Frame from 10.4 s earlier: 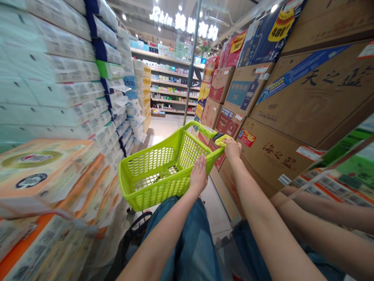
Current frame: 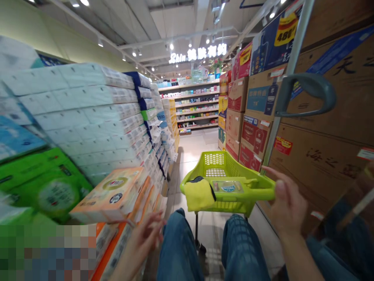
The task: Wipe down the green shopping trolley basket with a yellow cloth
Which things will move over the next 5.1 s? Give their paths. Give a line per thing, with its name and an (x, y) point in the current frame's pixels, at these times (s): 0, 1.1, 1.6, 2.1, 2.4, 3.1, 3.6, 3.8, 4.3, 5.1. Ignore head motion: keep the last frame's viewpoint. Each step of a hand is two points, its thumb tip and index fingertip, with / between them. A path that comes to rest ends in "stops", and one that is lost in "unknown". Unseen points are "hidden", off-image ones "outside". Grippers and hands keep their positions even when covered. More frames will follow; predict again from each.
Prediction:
green shopping trolley: hidden (214, 177) (208, 178) (205, 177) (198, 182) (197, 184) (196, 181) (200, 179) (201, 182) (199, 185)
yellow cloth with dark edge: (199, 194) (196, 182) (192, 187) (192, 183) (218, 176) (218, 179) (218, 181) (197, 191) (197, 190) (219, 180)
left hand: (167, 224)/(168, 211) (187, 182)/(191, 176) (182, 185)/(186, 178) (182, 192)/(184, 178) (189, 202)/(192, 187) (188, 207)/(185, 190) (189, 206)/(186, 189) stops

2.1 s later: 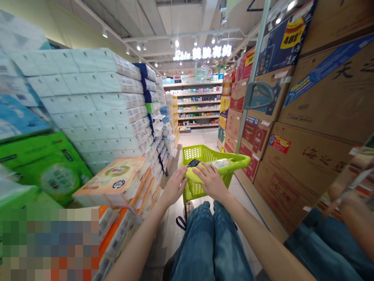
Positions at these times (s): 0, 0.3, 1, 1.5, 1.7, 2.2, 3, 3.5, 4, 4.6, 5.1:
green shopping trolley: (209, 166) (203, 170) (201, 172) (201, 169) (204, 167) (205, 170) (204, 172) (202, 170) stops
yellow cloth with dark edge: (196, 171) (221, 166) (222, 169) (221, 171) (201, 178) (200, 178) (222, 169) (224, 168) (220, 169) (223, 168) (214, 171)
left hand: (187, 178)/(189, 166) (192, 187)/(196, 174) (191, 193)/(191, 175) (193, 192)/(191, 175) stops
right hand: (200, 183)/(193, 170) (225, 179)/(219, 167) (219, 187)/(215, 171) (218, 188)/(217, 171) (204, 195)/(197, 179) (203, 195)/(197, 179) (219, 190)/(215, 172) (222, 186)/(219, 168) (221, 187)/(216, 170) (223, 187)/(219, 169) (216, 189)/(210, 172)

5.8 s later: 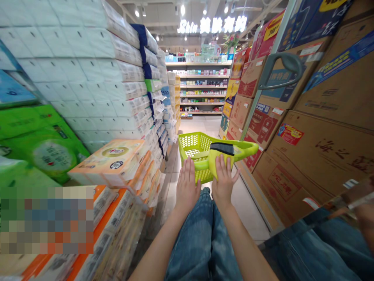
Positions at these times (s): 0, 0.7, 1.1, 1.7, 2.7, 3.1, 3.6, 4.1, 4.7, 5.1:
yellow cloth with dark edge: (221, 157) (204, 162) (227, 155) (225, 156) (227, 157) (204, 163) (207, 163) (205, 162) (204, 163) (213, 159)
right hand: (217, 176)/(217, 157) (207, 181)/(204, 162) (224, 175)/(224, 155) (222, 176)/(220, 156) (226, 177)/(224, 157) (209, 182)/(201, 163) (209, 182)/(204, 162) (210, 182)/(204, 162) (209, 182)/(201, 164) (214, 178)/(209, 158)

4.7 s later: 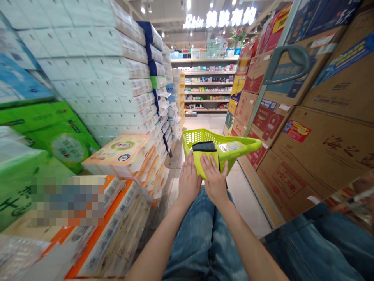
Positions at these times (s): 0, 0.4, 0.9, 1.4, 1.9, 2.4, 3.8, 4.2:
yellow cloth with dark edge: (205, 156) (214, 153) (218, 152) (228, 150) (226, 151) (219, 153) (204, 157) (230, 151)
right hand: (210, 175)/(202, 157) (215, 171)/(211, 152) (217, 171)/(214, 151) (226, 169)/(224, 148) (224, 171)/(222, 150) (220, 173)/(216, 153) (207, 175)/(204, 157) (225, 170)/(225, 151)

